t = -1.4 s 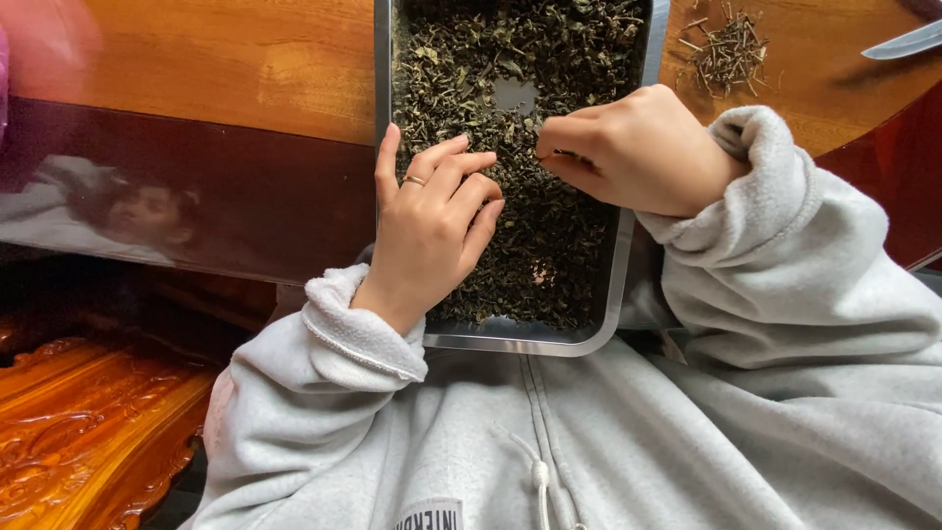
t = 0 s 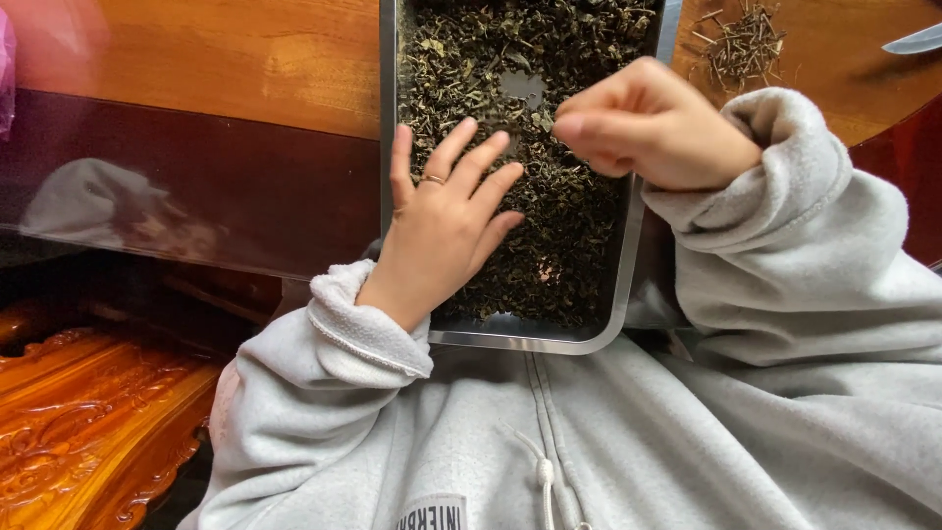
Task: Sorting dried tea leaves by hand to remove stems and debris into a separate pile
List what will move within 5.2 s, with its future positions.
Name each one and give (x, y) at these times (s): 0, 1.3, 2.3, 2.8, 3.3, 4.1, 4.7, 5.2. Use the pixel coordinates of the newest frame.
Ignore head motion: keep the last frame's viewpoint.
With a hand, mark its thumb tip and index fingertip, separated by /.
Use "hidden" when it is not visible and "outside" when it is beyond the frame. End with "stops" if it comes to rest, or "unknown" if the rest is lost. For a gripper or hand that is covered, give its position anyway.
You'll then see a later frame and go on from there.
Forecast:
thin dried tea stem: hidden hidden hidden hidden hidden hidden (544, 160) (522, 166)
left hand: (523, 214)/(519, 170) (512, 208)/(507, 186) (512, 205)/(506, 188) (503, 201)/(499, 172) (500, 191)/(499, 167) (506, 193)/(505, 172) (506, 196)/(503, 174) (514, 192)/(504, 162)
right hand: (555, 126)/(623, 160) (543, 147)/(566, 153) (522, 152)/(549, 163) (530, 149)/(550, 147) (535, 147)/(538, 137) (528, 150)/(538, 153) (541, 166)/(547, 157) (526, 166)/(533, 162)

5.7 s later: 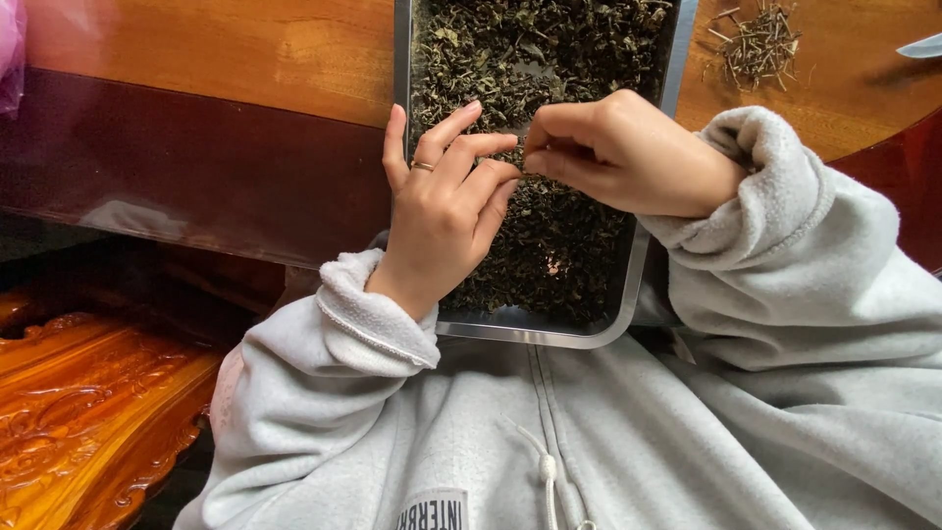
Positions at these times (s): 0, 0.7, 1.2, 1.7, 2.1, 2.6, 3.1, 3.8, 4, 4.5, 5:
small bunch of tea stems: hidden hidden hidden hidden hidden hidden hidden (547, 69) (601, 24) (594, 38) (587, 52)
left hand: (517, 176)/(512, 180) (541, 198)/(515, 207) (536, 196)/(519, 205) (516, 186)/(510, 185) (490, 164)/(485, 136) (480, 155)/(477, 131) (479, 154)/(478, 136) (482, 159)/(480, 143) stops
right hand: (527, 168)/(535, 166) outside/(806, 7) unknown

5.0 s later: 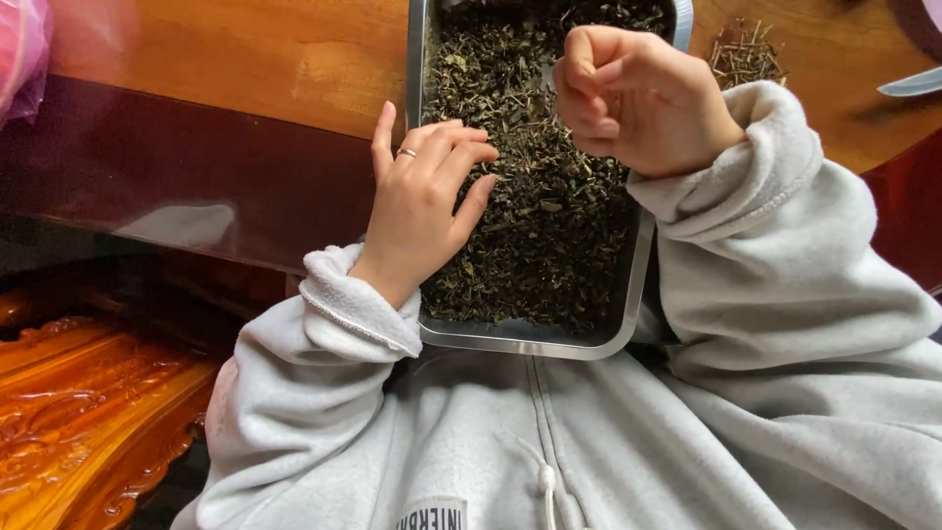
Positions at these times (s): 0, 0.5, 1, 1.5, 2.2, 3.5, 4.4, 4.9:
small bunch of tea stems: (595, 79) (569, 111) (549, 136) (532, 156) (503, 155) (523, 145) hidden hidden
left hand: (496, 174)/(493, 159) (504, 193)/(491, 187) (501, 190)/(495, 174) (502, 183)/(497, 175) (497, 185)/(492, 171) (502, 183)/(497, 168) (494, 182)/(480, 177) (497, 187)/(490, 155)
right hand: (598, 86)/(605, 93) (521, 134)/(532, 129) (529, 128)/(555, 149) (536, 141)/(537, 140) (516, 148)/(539, 145) (517, 134)/(537, 150) (529, 118)/(529, 114) (538, 123)/(539, 138)

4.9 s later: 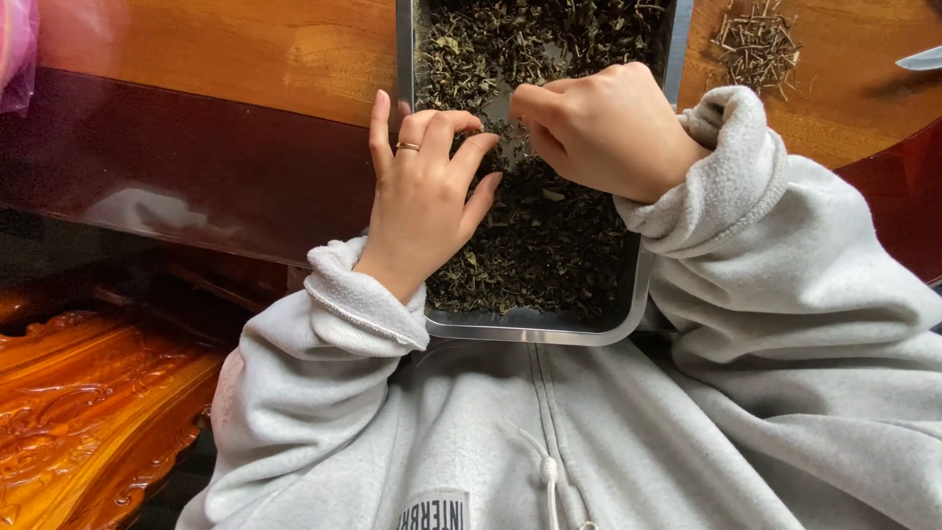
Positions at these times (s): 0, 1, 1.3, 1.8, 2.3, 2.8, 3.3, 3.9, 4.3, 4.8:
small bunch of tea stems: hidden hidden hidden hidden (635, 68) hidden hidden hidden hidden (581, 38)
left hand: (502, 173)/(494, 140) (496, 166)/(483, 160) (492, 162)/(481, 157) (491, 161)/(480, 156) (497, 164)/(497, 146) (506, 167)/(493, 119) (495, 163)/(488, 138) (498, 165)/(493, 141) stops
right hand: (543, 106)/(544, 122) (518, 128)/(546, 137) (517, 138)/(538, 154) (526, 133)/(546, 150) (640, 54)/(624, 76) (514, 113)/(521, 113) (510, 91)/(533, 105) (532, 115)/(542, 101) outside/(667, 38) (580, 15)/(618, 51)

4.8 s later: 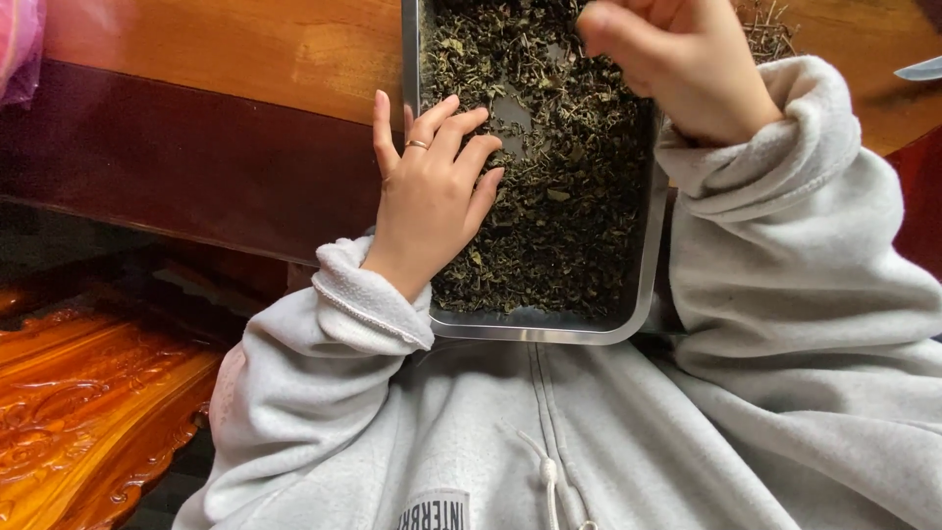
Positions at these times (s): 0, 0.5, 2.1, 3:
small bunch of tea stems: (583, 44) (550, 106) hidden hidden
right hand: (582, 22)/(619, 57) (555, 96)/(574, 101) unknown

